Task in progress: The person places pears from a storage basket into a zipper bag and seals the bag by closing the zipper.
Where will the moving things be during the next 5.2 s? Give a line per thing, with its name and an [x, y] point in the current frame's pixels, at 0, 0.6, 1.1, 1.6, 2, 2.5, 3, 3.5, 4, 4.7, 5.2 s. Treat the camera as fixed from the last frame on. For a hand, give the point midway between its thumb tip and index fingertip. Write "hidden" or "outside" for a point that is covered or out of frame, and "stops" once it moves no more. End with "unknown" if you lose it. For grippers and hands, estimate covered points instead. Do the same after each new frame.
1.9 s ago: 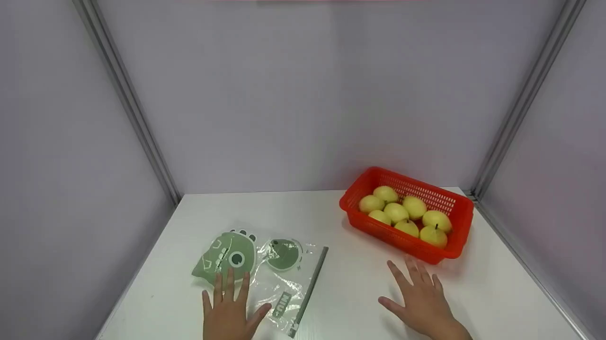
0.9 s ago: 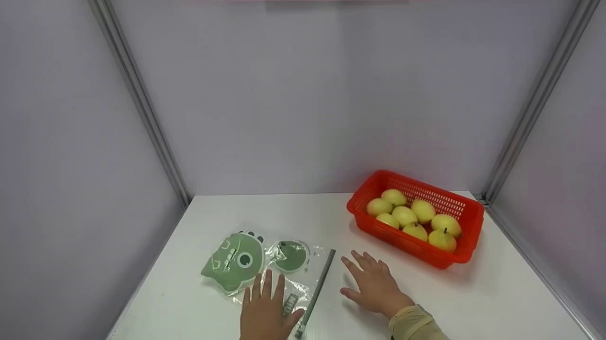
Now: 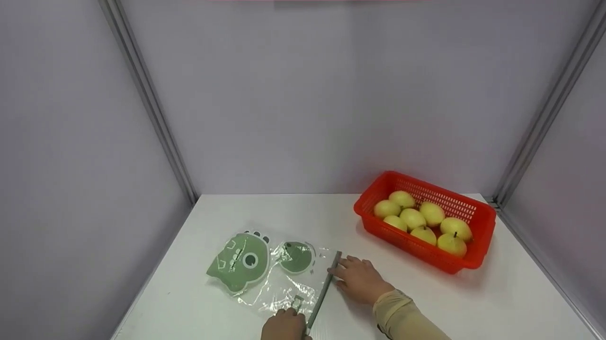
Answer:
left hand: [304, 338] [299, 339] [304, 326] [317, 297] [323, 286] [321, 279] [320, 274] [326, 268] [321, 262] [311, 253] [317, 254]
right hand: [331, 277] [328, 281] [325, 285] [325, 278] [324, 274] [322, 272] [321, 265] [328, 265] [331, 266] [345, 268] [343, 273]

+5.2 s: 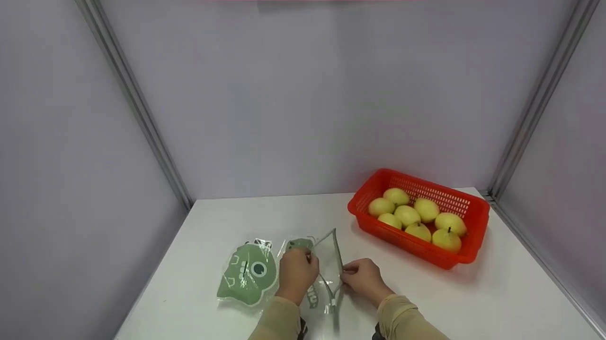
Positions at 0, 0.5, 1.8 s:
right hand: [340, 274] [345, 261] [420, 215]

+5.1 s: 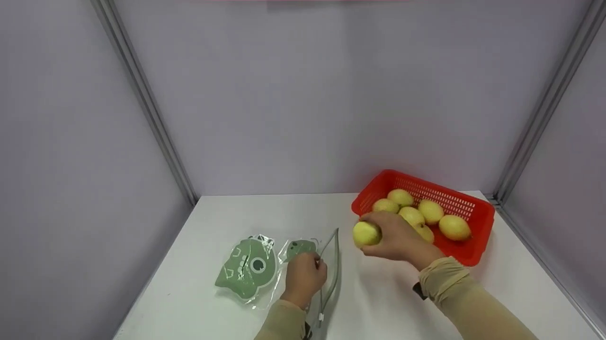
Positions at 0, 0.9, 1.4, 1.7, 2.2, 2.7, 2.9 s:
yellow pear: [367, 234] [331, 257] [323, 258] [319, 254] hidden hidden hidden
left hand: [321, 263] [316, 263] [313, 257] stops
right hand: [360, 236] [324, 260] [316, 259] [312, 246] [318, 241] [341, 226] [355, 220]

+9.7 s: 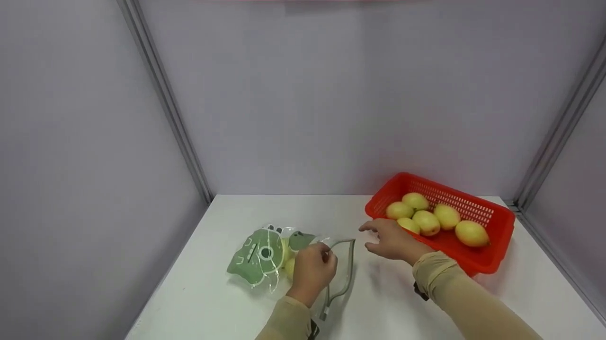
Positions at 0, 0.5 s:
right hand: [361, 239] [395, 223]

